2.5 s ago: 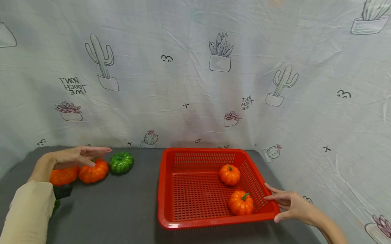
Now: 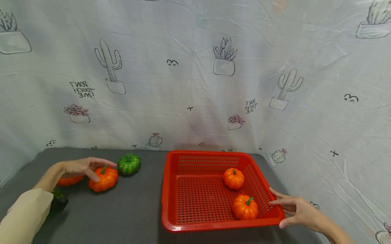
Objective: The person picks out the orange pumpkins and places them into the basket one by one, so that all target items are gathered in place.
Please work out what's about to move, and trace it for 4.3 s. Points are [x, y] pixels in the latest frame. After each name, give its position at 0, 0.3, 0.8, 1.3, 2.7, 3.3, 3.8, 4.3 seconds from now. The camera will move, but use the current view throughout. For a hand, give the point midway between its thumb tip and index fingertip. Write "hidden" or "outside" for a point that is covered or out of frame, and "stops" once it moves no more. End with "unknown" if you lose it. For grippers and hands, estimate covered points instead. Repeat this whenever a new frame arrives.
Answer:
orange pumpkin: [104, 179] [105, 181] [105, 182] [104, 184] [109, 171] [132, 162] [167, 153] [196, 156]
left hand: [105, 174] [106, 179] [109, 178] [109, 180] [114, 165] [139, 154] [174, 148] [202, 151]

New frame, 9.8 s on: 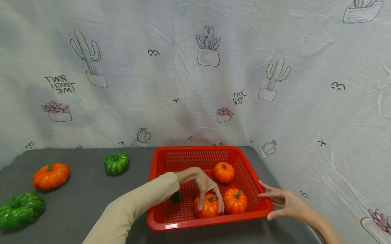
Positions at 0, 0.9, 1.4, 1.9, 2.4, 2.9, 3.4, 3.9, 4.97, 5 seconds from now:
left hand: [208, 212] [208, 211] [209, 208] [207, 206] [208, 203] [207, 202] [212, 186] [195, 165] [111, 158] [109, 157]

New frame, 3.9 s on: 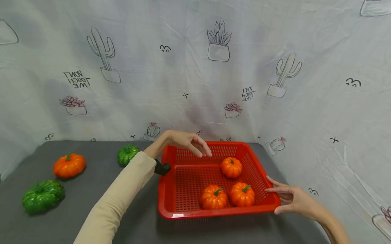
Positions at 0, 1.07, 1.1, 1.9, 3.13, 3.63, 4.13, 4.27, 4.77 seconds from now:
orange pumpkin: [70, 166] [70, 166] [70, 166] [70, 166] [70, 166] [70, 166] [79, 170] [79, 171] [84, 170]
left hand: [203, 158] [124, 150] [121, 149] [73, 147] [78, 148] unknown

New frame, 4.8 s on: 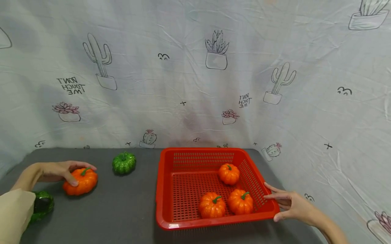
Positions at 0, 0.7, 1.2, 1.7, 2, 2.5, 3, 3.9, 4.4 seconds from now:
orange pumpkin: [81, 182] [87, 168] [90, 171] [92, 178] [99, 180] [123, 170] [161, 164] [193, 164] [199, 167]
left hand: [83, 177] [90, 162] [92, 165] [97, 172] [104, 173] [129, 164] [166, 160] [198, 160] [203, 166]

